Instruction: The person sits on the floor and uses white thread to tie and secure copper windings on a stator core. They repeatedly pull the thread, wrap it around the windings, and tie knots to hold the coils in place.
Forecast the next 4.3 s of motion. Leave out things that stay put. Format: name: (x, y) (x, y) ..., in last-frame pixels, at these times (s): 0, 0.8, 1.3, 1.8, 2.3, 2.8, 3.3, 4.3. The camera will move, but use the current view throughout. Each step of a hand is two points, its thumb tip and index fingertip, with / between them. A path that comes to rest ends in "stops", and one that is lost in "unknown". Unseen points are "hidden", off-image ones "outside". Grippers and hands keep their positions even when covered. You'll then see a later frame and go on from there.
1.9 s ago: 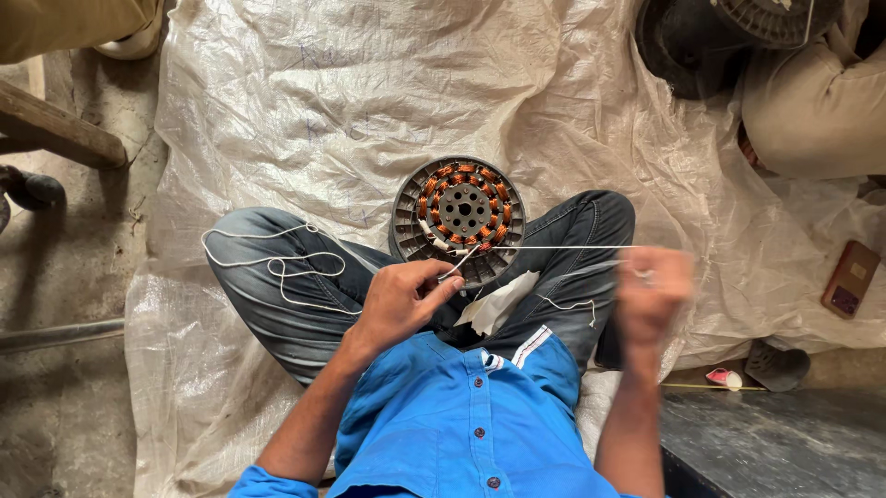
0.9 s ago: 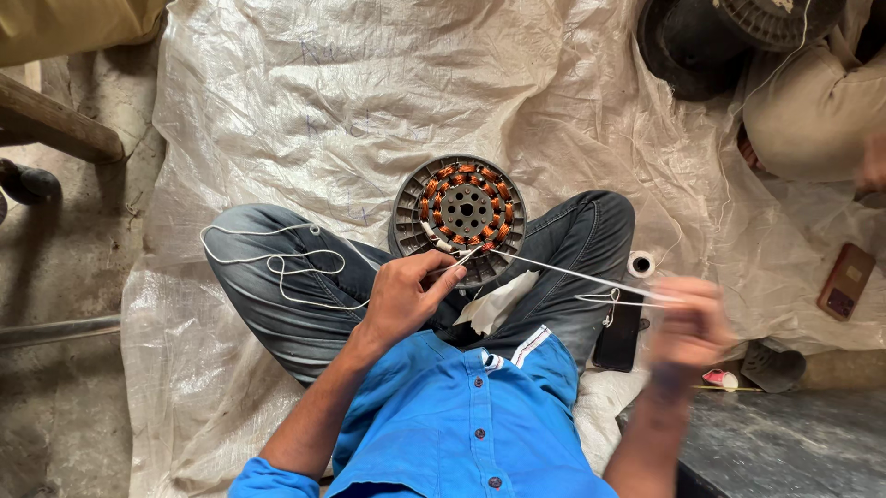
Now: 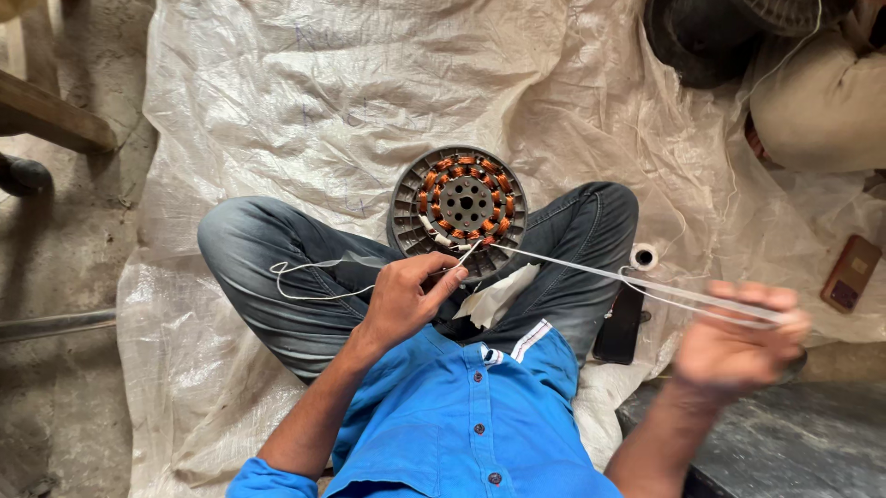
white thread: (568, 264) (598, 259) (593, 262) (553, 293) (578, 294) (480, 230) (476, 213) (505, 296)
left hand: (463, 273)/(458, 266) (461, 277)/(458, 268) (464, 278)/(460, 270) (468, 288)/(468, 274) (472, 236)/(485, 218) (464, 254)/(463, 237) (460, 260)/(476, 239) (466, 260)/(476, 242)
right hand: (780, 312)/(770, 314) (724, 276)/(715, 279) (506, 263)/(514, 256) (683, 255)/(682, 260) (482, 267)/(485, 259) (485, 247)/(492, 240) (478, 227)/(484, 217) (552, 417)/(546, 403)

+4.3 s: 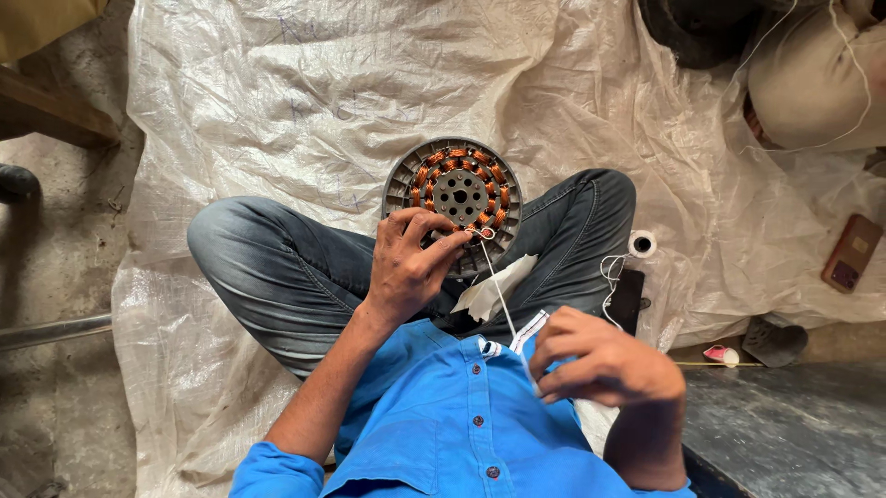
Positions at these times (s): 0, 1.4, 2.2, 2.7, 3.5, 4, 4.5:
white thread: (498, 290) (577, 279) (562, 278) (561, 279) (530, 281) (481, 275) (492, 298)
left hand: (459, 255)/(468, 237) (461, 255)/(467, 235) (460, 256)/(466, 239) (460, 257)/(463, 239) (467, 260)/(464, 245) (469, 254)/(462, 238) (460, 312)/(459, 300)
right hand: (547, 411)/(541, 397) (487, 253)/(498, 241) (465, 276)/(471, 269) (462, 279)/(466, 274) (461, 219)/(464, 210) (459, 226)/(464, 220) (531, 307)/(534, 291)

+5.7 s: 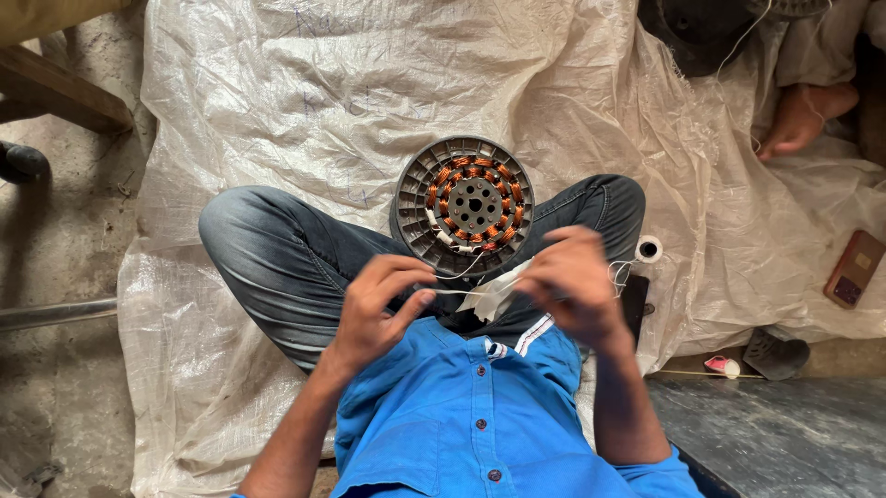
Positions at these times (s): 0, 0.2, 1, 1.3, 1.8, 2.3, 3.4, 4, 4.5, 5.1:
white thread: (464, 289) (452, 274) (409, 265) (375, 244) (353, 247) (304, 236) (305, 245) (304, 241) (308, 246) (297, 243)
left hand: (441, 300)/(436, 282) (463, 347)/(462, 305) (468, 333)/(459, 321) (124, 234)/(170, 229) (460, 317)/(460, 300) (418, 279)/(417, 274) (447, 305)/(455, 303) (359, 336)/(361, 327) (471, 308)/(467, 275) (415, 268)/(424, 266)
right hand: (516, 286)/(527, 279) (462, 329)/(466, 314) (471, 316)/(471, 300) (555, 248)/(560, 239) (482, 309)/(485, 294) (492, 298)/(497, 284) (516, 309)/(516, 298) (655, 261)/(641, 247) (485, 295)/(483, 277) (525, 284)/(528, 267)

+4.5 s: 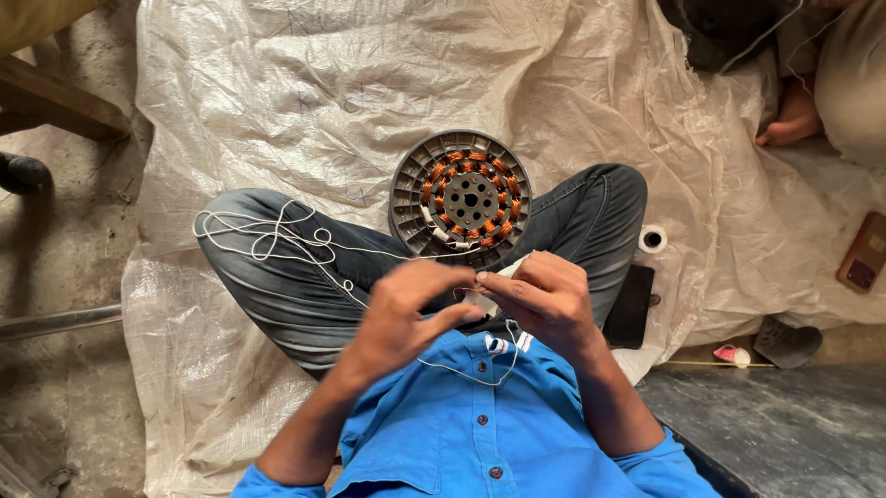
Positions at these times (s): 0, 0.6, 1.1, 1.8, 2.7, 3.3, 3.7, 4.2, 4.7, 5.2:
thin wire needle: hidden hidden (484, 288) (496, 284) (503, 271) (507, 224) (497, 216) (483, 223) hidden hidden
left hand: (470, 306)/(465, 273) (413, 267)/(422, 264) (471, 296)/(470, 287) (454, 283)/(457, 284) (483, 289)/(480, 291) (487, 296)/(488, 291) (486, 297)/(486, 292) (472, 277)/(471, 264) (485, 258)/(499, 244) (486, 286)/(497, 271)
right hand: (485, 291)/(482, 274) (526, 279)/(529, 262) (496, 299)/(492, 290) (516, 293)/(524, 275) (524, 273)/(529, 266) (516, 223)/(518, 219) (506, 212)/(510, 207) (485, 211)/(490, 202) (484, 205)/(488, 197) (495, 237)/(501, 218)

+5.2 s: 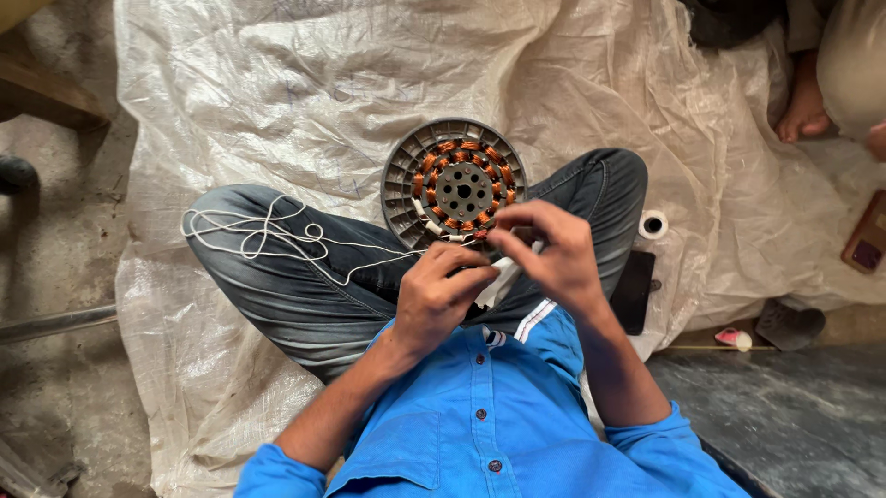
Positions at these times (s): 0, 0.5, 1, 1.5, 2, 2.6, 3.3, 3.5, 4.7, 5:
white thread: (298, 243) (313, 250) (417, 250) (420, 250) (480, 242) (471, 247) (477, 240) (560, 248) (518, 244) (536, 245)
left hand: (483, 282)/(494, 267) (506, 349)/(514, 334) (463, 280)/(485, 282) (465, 286)/(475, 285) (448, 277)/(450, 273) (459, 277)/(458, 272) (457, 273)/(456, 268) (452, 272)/(452, 268) (440, 296)/(449, 282) (435, 275)/(458, 272)
right hand: (492, 233)/(498, 214) (496, 326)/(488, 309) (675, 269)/(665, 255) (529, 267)/(548, 235) (755, 252)/(744, 261) (575, 314)/(577, 304) (610, 282)/(601, 282) (751, 269)/(747, 268) (590, 272)/(582, 274) (602, 257)/(613, 244)

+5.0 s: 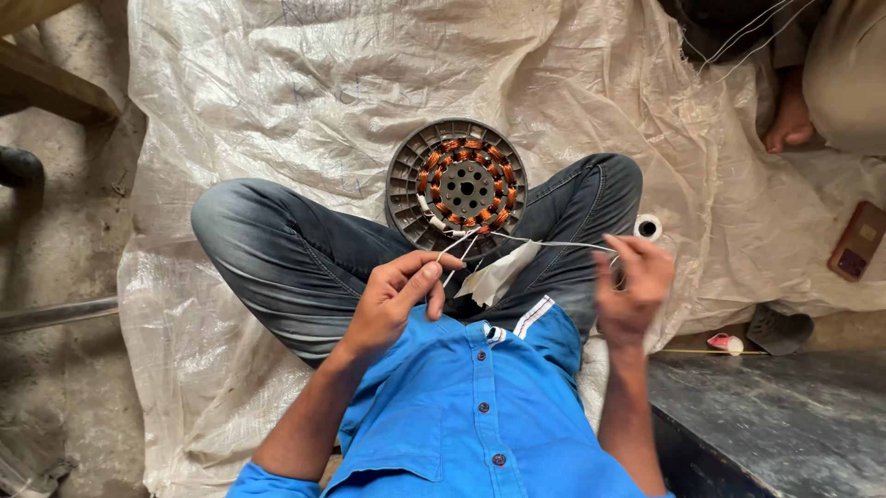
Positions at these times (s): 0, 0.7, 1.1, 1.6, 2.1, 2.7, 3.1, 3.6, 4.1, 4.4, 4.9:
white thread: (533, 242) (473, 235) (471, 237) (446, 208) (446, 204) (443, 198) (456, 217) (462, 217) (449, 212) (446, 207) (470, 209)
left hand: (434, 270)/(457, 267) (395, 166)/(380, 133) (449, 247)/(443, 228) (453, 244)/(440, 240) (461, 247)/(466, 231) (467, 245)/(466, 228) (464, 244)/(466, 221) (462, 239)/(466, 219) (459, 241)/(456, 231) (460, 242)/(473, 221) (471, 235)/(476, 218)
right hand: (597, 255)/(608, 242) (470, 262)/(474, 253) (472, 263)/(476, 254) (471, 222)/(465, 214) (466, 207)/(472, 195) (473, 224)/(462, 214) (490, 251)/(487, 244) (482, 256)/(476, 244) (460, 210)/(461, 197) (458, 204)/(461, 194) (485, 238)/(506, 224)

